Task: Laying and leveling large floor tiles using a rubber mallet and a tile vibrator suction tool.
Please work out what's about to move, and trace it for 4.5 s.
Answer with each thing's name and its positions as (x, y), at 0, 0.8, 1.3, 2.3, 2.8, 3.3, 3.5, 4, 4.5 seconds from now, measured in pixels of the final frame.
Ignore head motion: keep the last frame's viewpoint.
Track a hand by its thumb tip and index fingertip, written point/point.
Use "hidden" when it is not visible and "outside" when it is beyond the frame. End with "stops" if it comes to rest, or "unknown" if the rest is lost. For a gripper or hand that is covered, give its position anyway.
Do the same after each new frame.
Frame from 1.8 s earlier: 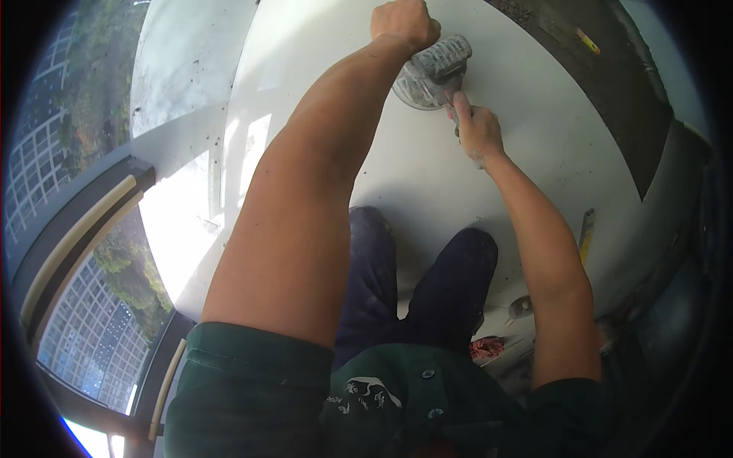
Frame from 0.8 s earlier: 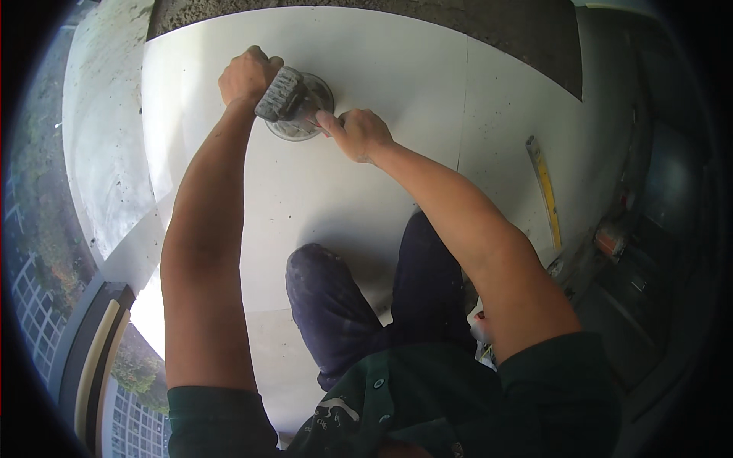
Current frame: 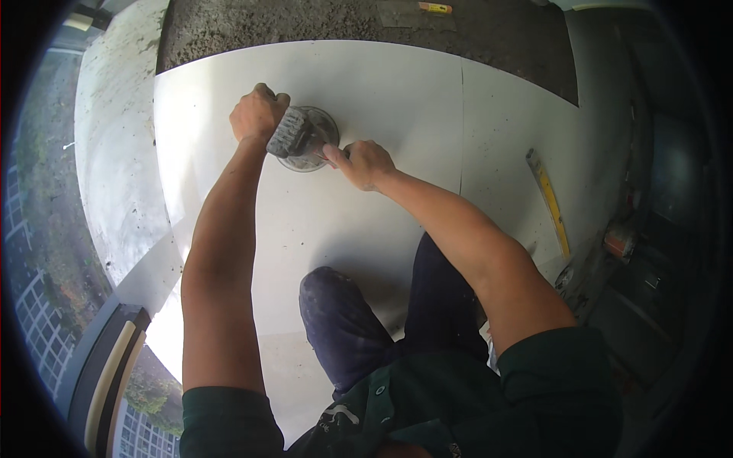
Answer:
gray tile vibrator with suction cup: (301, 136) (298, 139) (295, 139) (311, 138) (322, 136) (225, 100) (231, 102) (234, 109) (235, 112)
left hand: (282, 98)/(269, 100) (278, 99)/(266, 102) (282, 101)/(267, 103) (290, 98)/(276, 102) (291, 97)/(280, 99) (206, 71)/(195, 81) (207, 76)/(196, 85) (208, 79)/(202, 90) (208, 82)/(202, 94)
right hand: (323, 151)/(340, 173) (321, 151)/(338, 175) (323, 153)/(339, 172) (334, 148)/(354, 168) (341, 168)/(357, 167) (271, 128)/(287, 121) (263, 132)/(281, 125) (252, 116)/(286, 132) (256, 119)/(291, 132)

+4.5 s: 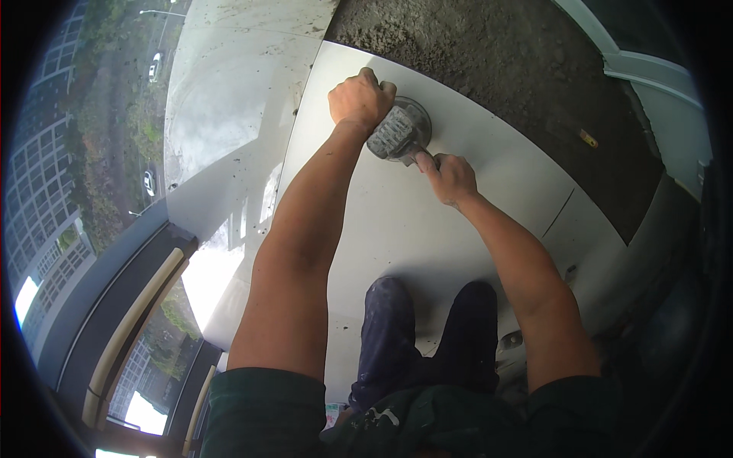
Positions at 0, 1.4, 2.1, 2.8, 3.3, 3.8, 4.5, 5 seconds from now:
gray tile vibrator with suction cup: (397, 132) (402, 138) (399, 137) (395, 137) (396, 134) (394, 121) (494, 177) (492, 172)
left hand: (386, 86)/(369, 86) (389, 90)/(372, 92) (387, 88)/(371, 91) (385, 86)/(368, 89) (383, 84)/(366, 87) (385, 72)/(362, 68) (502, 135)/(485, 124) (499, 133)/(483, 121)
right hand: (417, 157)/(432, 175) (417, 165)/(437, 179) (415, 162)/(436, 177) (413, 163)/(434, 178) (411, 163)/(435, 176) (414, 170)/(431, 169) (498, 223)/(499, 223) (503, 200)/(498, 215)

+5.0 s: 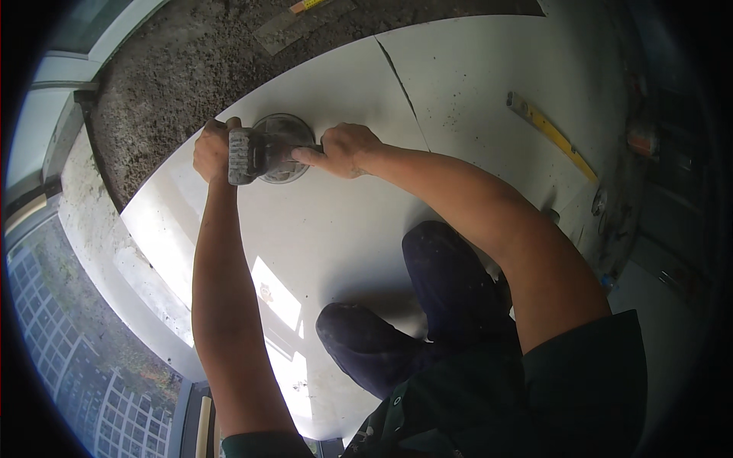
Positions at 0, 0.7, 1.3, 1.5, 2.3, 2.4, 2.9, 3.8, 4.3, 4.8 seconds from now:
gray tile vibrator with suction cup: (267, 151) (267, 149) (269, 147) (271, 146) (269, 147) (270, 147) (269, 146) (303, 124) (300, 107) (266, 204)
left hand: (231, 125)/(222, 132) (234, 122)/(223, 131) (235, 120)/(224, 131) (237, 118)/(225, 129) (235, 119)/(225, 129) (235, 119)/(224, 129) (235, 118)/(224, 128) (248, 106)/(240, 111) (244, 109)/(242, 110) (221, 211)/(225, 218)
right hand: (294, 160)/(333, 164) (295, 160)/(338, 158) (297, 157)/(339, 162) (301, 154)/(330, 161) (300, 155)/(343, 159) (299, 156)/(342, 159) (300, 155)/(332, 160) (329, 151)/(349, 145) (337, 139)/(343, 136) (312, 194)/(314, 184)

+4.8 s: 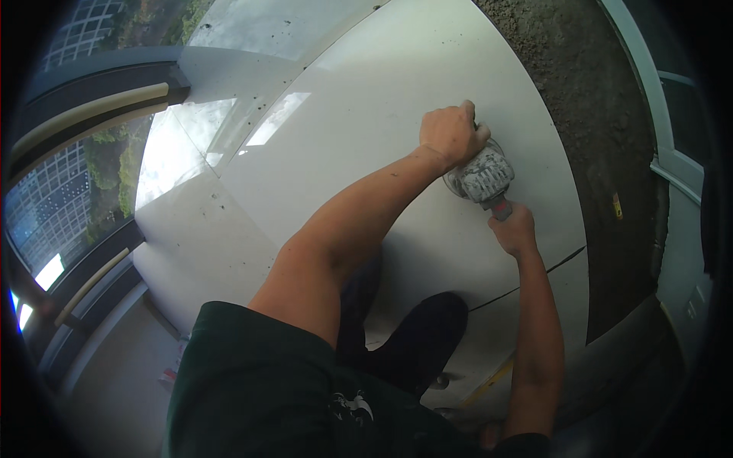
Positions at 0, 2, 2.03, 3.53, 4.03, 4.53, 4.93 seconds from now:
gray tile vibrator with suction cup: (483, 176) (351, 178) (351, 181) (347, 182) (346, 185) stops
left hand: (483, 130)/(467, 126) (326, 137)/(319, 141) (327, 137)/(320, 140) (325, 141)/(319, 142) stops
right hand: (490, 220)/(495, 218) (363, 207)/(394, 210) (364, 207)/(395, 210) (362, 208)/(393, 211) (360, 210)/(391, 213) stops

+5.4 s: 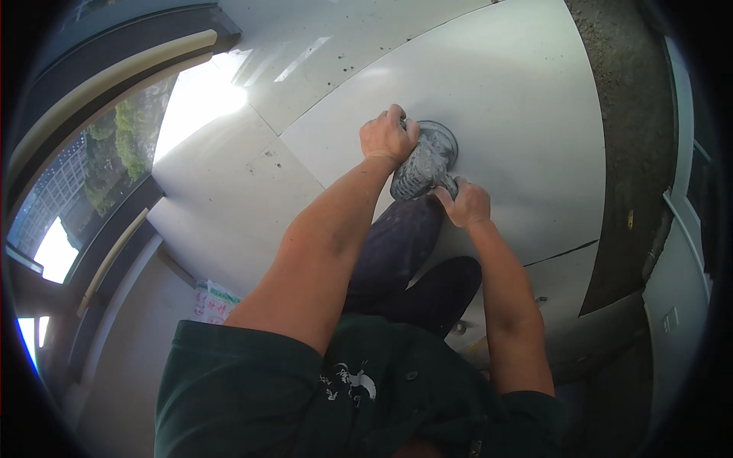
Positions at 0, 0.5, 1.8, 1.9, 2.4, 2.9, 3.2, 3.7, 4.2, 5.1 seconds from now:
gray tile vibrator with suction cup: (425, 163) (426, 164) (432, 151) (434, 151) (414, 182) (391, 198) (391, 199) (389, 199) (387, 204) (385, 208)
left hand: (409, 123)/(399, 120) (410, 124)/(399, 120) (414, 110)/(404, 108) (414, 110)/(403, 107) (412, 112)/(402, 101) (382, 142)/(376, 133) (390, 151)/(379, 141) (385, 150)/(373, 142) (384, 151)/(375, 140) (388, 148)/(379, 137)
right hand: (434, 189)/(457, 189) (434, 190)/(457, 190) (445, 184)/(461, 182) (450, 183)/(464, 181) (431, 200)/(443, 207) (397, 223)/(416, 228) (404, 214)/(416, 232) (400, 213)/(417, 234) (401, 215)/(417, 233) (395, 226)/(419, 227)

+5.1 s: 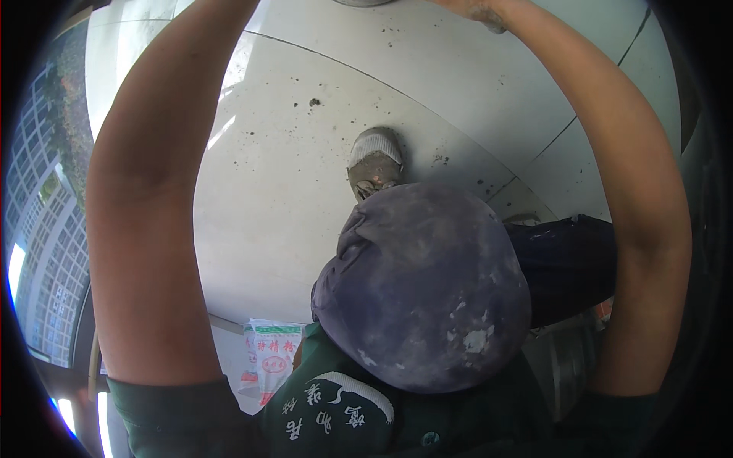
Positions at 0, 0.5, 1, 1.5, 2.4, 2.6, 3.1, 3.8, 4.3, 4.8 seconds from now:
gray tile vibrator with suction cup: (366, 2) outside (538, 42) (540, 44) (520, 32) (523, 31) (536, 49) (541, 53) stops
right hand: outside/(445, 0) (432, 5)/outside (557, 110)/(563, 119) (542, 107)/(557, 118) (564, 79)/(566, 126) (572, 84)/(570, 126) stops

